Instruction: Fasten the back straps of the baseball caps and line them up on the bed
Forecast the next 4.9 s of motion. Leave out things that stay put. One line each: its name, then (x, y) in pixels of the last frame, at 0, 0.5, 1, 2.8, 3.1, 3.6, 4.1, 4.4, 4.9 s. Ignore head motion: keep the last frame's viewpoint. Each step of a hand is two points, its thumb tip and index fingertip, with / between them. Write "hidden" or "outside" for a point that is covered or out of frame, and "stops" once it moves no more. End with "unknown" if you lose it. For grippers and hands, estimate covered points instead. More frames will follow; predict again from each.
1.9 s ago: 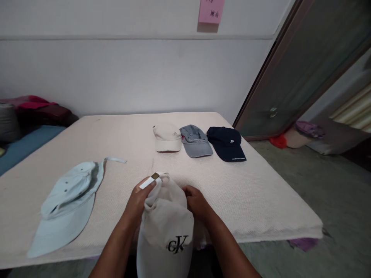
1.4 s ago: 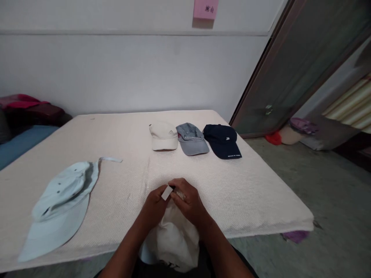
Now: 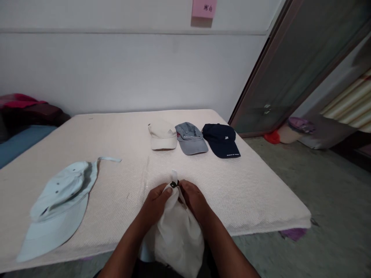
white CK baseball cap: (177, 233) (169, 222) (167, 217) (58, 200) stops
beige baseball cap: (162, 134) (162, 134) (162, 134) (162, 134) (164, 134) (167, 156) (178, 178) (158, 204) (165, 221)
left hand: (173, 188)/(177, 193) (153, 178)/(159, 176) unknown
right hand: (182, 182)/(178, 190) (187, 178)/(184, 181) (189, 177)/(186, 177) (174, 192)/(172, 192) (174, 192)/(172, 192) (183, 182)/(180, 184) (198, 176)/(191, 169) (185, 198)/(177, 189) (184, 195)/(178, 186)

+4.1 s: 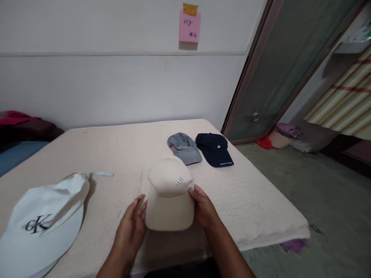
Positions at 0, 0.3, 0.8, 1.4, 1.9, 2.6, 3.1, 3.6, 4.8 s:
beige baseball cap: (170, 193) (148, 223) (153, 243) (164, 261) (173, 270) (170, 272) (169, 273) (159, 274) (61, 225)
left hand: (143, 202)/(147, 199) (124, 200)/(129, 192) (142, 228)/(149, 214) (157, 213)/(164, 207) (174, 218)/(178, 219) (171, 219)/(174, 226) (170, 222)/(174, 224) (150, 212)/(156, 206) (30, 195)/(38, 193)
right hand: (190, 189)/(184, 182) (176, 214)/(169, 205) (176, 211)/(170, 201) (181, 207)/(180, 202) (175, 211)/(172, 210) (174, 208)/(174, 213) (179, 201)/(178, 211) (182, 198)/(183, 206) (177, 198)/(173, 197)

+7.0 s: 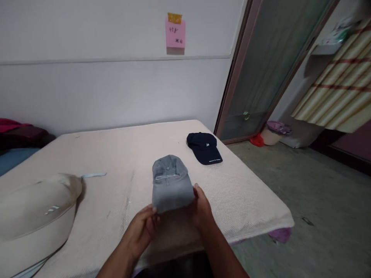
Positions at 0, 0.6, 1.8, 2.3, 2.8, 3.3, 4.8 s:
gray denim baseball cap: (172, 183) (145, 228) (152, 250) (150, 252) (151, 254) (152, 256) (152, 259)
left hand: (159, 207)/(157, 202) (131, 202)/(135, 201) (150, 208)/(152, 204) (147, 209)/(149, 214) (148, 211)/(149, 219) (148, 212)/(146, 220) (147, 213)/(146, 221)

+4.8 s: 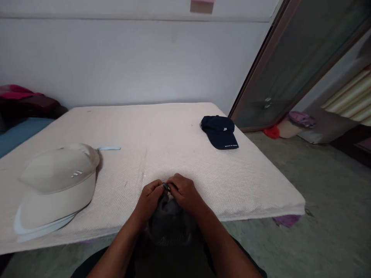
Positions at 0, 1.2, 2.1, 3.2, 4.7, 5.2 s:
gray denim baseball cap: (169, 224) (169, 225) (168, 222) (149, 210) hidden (58, 177)
right hand: (171, 185)/(166, 187) (171, 188)/(171, 188) (170, 183)/(169, 188) (170, 184)/(167, 181) (168, 178)/(168, 179) (181, 177)/(179, 177)

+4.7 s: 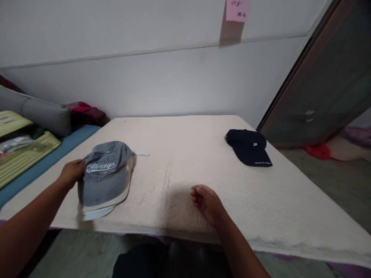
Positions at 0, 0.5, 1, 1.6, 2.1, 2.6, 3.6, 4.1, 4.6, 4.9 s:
navy baseball cap: (249, 147) (249, 147) (249, 147) (249, 147) (247, 147) (233, 181) (190, 214) (188, 224) (193, 228) (194, 230)
right hand: (196, 187)/(195, 188) (209, 189)/(206, 189) (249, 190)/(247, 188) (273, 193)/(270, 191) (265, 191)/(263, 189) (257, 187)/(250, 182) (210, 188)/(204, 182) (205, 202)/(202, 197) (206, 195)/(203, 191) (203, 194)/(200, 189)

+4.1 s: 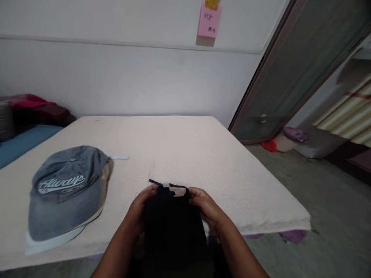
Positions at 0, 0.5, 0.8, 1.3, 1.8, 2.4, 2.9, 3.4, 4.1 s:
navy baseball cap: (174, 228) (180, 230) (181, 232) (183, 235) (183, 235) (176, 226) (169, 217) (170, 219) hidden
left hand: (159, 191)/(164, 188) (175, 194)/(174, 196) (177, 192)/(179, 193) (182, 193)/(183, 190) (181, 191)/(183, 192) (157, 181)/(160, 180) (149, 180)/(152, 182) (149, 195)/(152, 199) unknown
right hand: (190, 203)/(186, 198) (190, 195)/(187, 192) (187, 195)/(184, 190) (183, 192)/(180, 191) (189, 187)/(187, 194) (201, 181)/(202, 185) (191, 194)/(186, 189) (193, 180)/(193, 177) (181, 185)/(179, 184)

